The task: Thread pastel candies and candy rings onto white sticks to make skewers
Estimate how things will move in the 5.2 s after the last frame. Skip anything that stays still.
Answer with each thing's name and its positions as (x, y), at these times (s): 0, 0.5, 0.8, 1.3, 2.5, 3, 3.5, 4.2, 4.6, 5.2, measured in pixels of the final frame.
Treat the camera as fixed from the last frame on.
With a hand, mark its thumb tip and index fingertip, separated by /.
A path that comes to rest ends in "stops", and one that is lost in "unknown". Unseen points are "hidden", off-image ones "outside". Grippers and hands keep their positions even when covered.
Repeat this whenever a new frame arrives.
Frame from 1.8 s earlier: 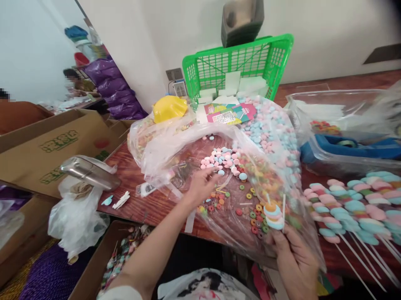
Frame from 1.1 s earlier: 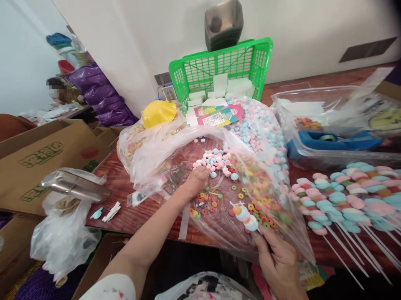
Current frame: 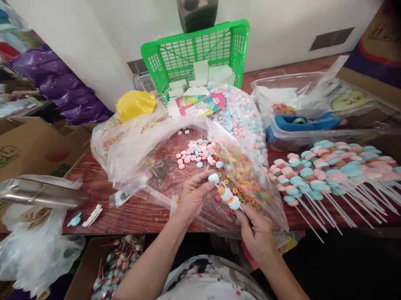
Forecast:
light blue pastel candy: (214, 178) (218, 182) (220, 187) (223, 188) (222, 182) hidden hidden hidden hidden hidden
white skewer stick: hidden hidden hidden (220, 193) (225, 201) (248, 195) (269, 188) (246, 192) (238, 190) (230, 196)
left hand: (216, 183)/(213, 173) (217, 188)/(220, 179) (216, 193)/(222, 184) (221, 186)/(223, 181) (221, 172)/(223, 178) (196, 173)/(197, 167) (201, 176)/(204, 173) (214, 178)/(216, 180) (204, 172)/(204, 179) (204, 167)/(205, 169)
right hand: (239, 211)/(234, 213) (241, 212)/(238, 220) (240, 212)/(234, 216) (234, 213)/(231, 222) (235, 217)/(227, 218) unknown

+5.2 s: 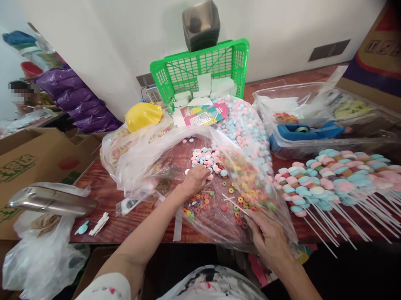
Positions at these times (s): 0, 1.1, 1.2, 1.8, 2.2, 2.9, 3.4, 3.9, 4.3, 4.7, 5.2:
white skewer stick: (236, 205) (235, 207) (235, 207) (234, 208) (237, 205) (234, 212) (232, 213) (233, 219) (260, 203) (255, 204) (247, 205)
pink pastel candy: hidden (207, 185) (207, 185) (208, 183) (209, 181) (218, 192) (224, 194) (230, 199) (256, 193) (251, 195) (243, 199)
left hand: (209, 175)/(210, 177) (205, 181)/(209, 176) (200, 176)/(203, 170) (208, 191)/(214, 181) (213, 185)/(214, 175) (221, 198)/(220, 188) (222, 200)/(226, 192) (231, 204)/(231, 194) (232, 189)/(237, 184) (225, 183)/(229, 185) (229, 187)/(233, 187)
right hand: (249, 219)/(240, 211) (250, 220)/(242, 213) (249, 221)/(242, 214) (250, 222)/(242, 214) (252, 223)/(243, 212) (251, 230)/(236, 213) (240, 229)/(230, 213) (234, 232)/(223, 230) (260, 216)/(254, 222) (262, 220)/(252, 213) (256, 220)/(249, 218)

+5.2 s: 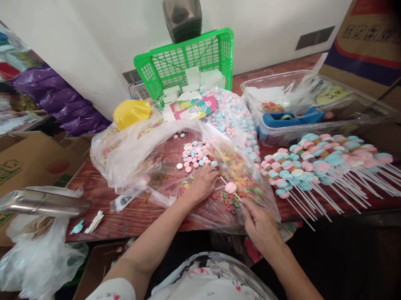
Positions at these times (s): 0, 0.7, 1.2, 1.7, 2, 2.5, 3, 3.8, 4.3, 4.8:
white skewer stick: (234, 193) (228, 198) (227, 197) (233, 192) (230, 195) (230, 196) (225, 200) (227, 203) (224, 205) (240, 190)
pink pastel candy: (231, 187) (224, 193) (223, 192) (238, 198) (235, 200) (233, 200) (230, 204) (230, 206) (224, 207) (243, 193)
green candy ring: hidden (212, 182) (215, 186) (233, 193) (230, 195) (228, 196) (224, 199) (225, 202) (221, 201) (238, 186)
pale pink pastel candy: hidden hidden hidden hidden hidden (206, 177) (205, 182) (213, 189) (217, 193) (232, 179)
left hand: (218, 177)/(222, 177) (213, 182)/(211, 178) (217, 186)/(211, 169) (217, 180)/(213, 167) (207, 165)/(212, 167) (210, 175)/(208, 173) (210, 187)/(205, 177) (209, 192)/(217, 188) (213, 193)/(221, 190) (218, 193)/(221, 179)
right hand: (242, 205)/(236, 204) (236, 209)/(231, 209) (235, 209)/(228, 205) (240, 205)/(234, 201) (240, 207)/(234, 201) (238, 207)/(232, 205) (236, 212)/(229, 208) (236, 213)/(230, 213) (230, 214)/(223, 212) (246, 201)/(239, 197)

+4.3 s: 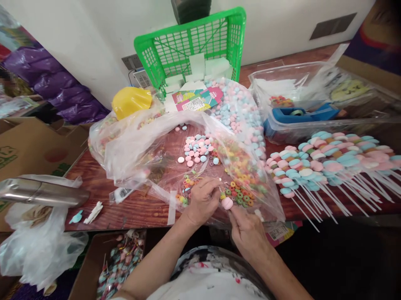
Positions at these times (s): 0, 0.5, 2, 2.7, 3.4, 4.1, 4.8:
white skewer stick: (227, 202) (244, 186) (246, 191) (236, 198) (228, 198) (238, 194) (229, 199)
pink pastel candy: (227, 203) (247, 190) (250, 194) (240, 201) (231, 200) (242, 199) (233, 202)
green candy ring: (224, 197) (242, 183) (243, 189) (233, 197) (226, 196) (237, 194) (228, 199)
pale pink pastel candy: (221, 189) (237, 176) (236, 181) (225, 192) (220, 191) (233, 190) (223, 194)
yellow-orange candy ring: hidden hidden (222, 181) (217, 188) (216, 188) (229, 186) (219, 191)
white pastel candy: (181, 159) (181, 159) (181, 159) (181, 159) (181, 159) (187, 162) (193, 164)
left hand: (216, 189)/(225, 186) (222, 189)/(226, 175) (226, 186)/(225, 178) (220, 191)/(221, 189) (221, 190)/(222, 186) (183, 160)/(184, 163) (194, 165)/(197, 163)
right hand: (233, 211)/(226, 208) (250, 199)/(243, 194) (255, 203)/(245, 194) (251, 209)/(239, 201) (239, 210)/(231, 201) (247, 207)/(241, 201) (241, 209)/(234, 202)

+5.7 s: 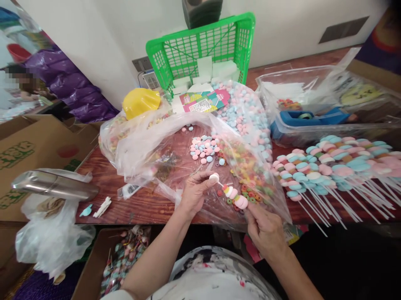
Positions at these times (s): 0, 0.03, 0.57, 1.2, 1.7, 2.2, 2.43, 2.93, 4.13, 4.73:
white skewer stick: (237, 198) (237, 199) (236, 198) (231, 200) (232, 199) (231, 197) (224, 199) (267, 175) hidden hidden
pink pastel candy: (241, 202) (241, 202) (240, 202) (234, 204) (236, 202) (235, 200) (228, 202) (271, 180) hidden hidden
green candy ring: (236, 197) (236, 198) (235, 197) (230, 199) (231, 198) (231, 196) (224, 198) (266, 174) hidden hidden
pale pink pastel candy: (232, 193) (232, 194) (231, 193) (226, 194) (227, 193) (227, 191) (220, 193) (260, 169) hidden hidden
yellow-orange candy ring: (227, 189) (227, 190) (227, 190) (223, 189) (222, 188) (222, 187) (217, 189) (255, 164) hidden hidden
white pastel candy: (214, 178) (215, 178) (218, 179) (221, 179) (220, 181) (218, 182) (215, 185) (249, 159) hidden hidden
clear plastic bag of pastel candies: (244, 115) (244, 115) (244, 115) (244, 115) (244, 115) (244, 115) (244, 115) (244, 115) hidden (235, 107)
left hand: (218, 180)/(214, 174) (218, 180)/(214, 174) (220, 182)/(216, 175) (220, 183)/(222, 180) (219, 177)/(222, 173) (220, 173)/(223, 173) (221, 172)/(220, 182) (210, 170)/(211, 156) (208, 187)/(212, 190) (208, 187)/(213, 191)
right hand: (248, 209)/(240, 202) (248, 209)/(239, 202) (248, 209)/(239, 206) (240, 212)/(233, 219) (243, 210)/(235, 209) (242, 209)/(233, 202) (239, 212)/(228, 206) (279, 190)/(270, 185) unknown

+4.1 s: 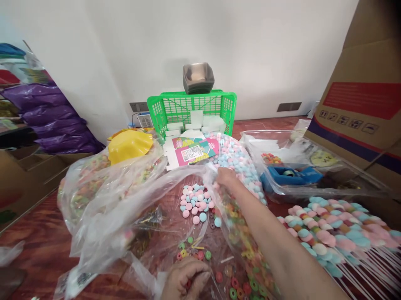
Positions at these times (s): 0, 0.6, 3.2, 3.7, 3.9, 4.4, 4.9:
bundle of white sticks: hidden hidden (333, 276) (297, 288) (280, 278) (260, 281) outside
clear plastic bag of pastel candies: hidden (230, 159) (241, 168) stops
left hand: (209, 275)/(213, 278) (211, 281)/(217, 286) (209, 232)/(213, 229) (210, 233)/(213, 235) (206, 238)/(214, 235) (250, 280)/(250, 268) (225, 279)/(224, 269)

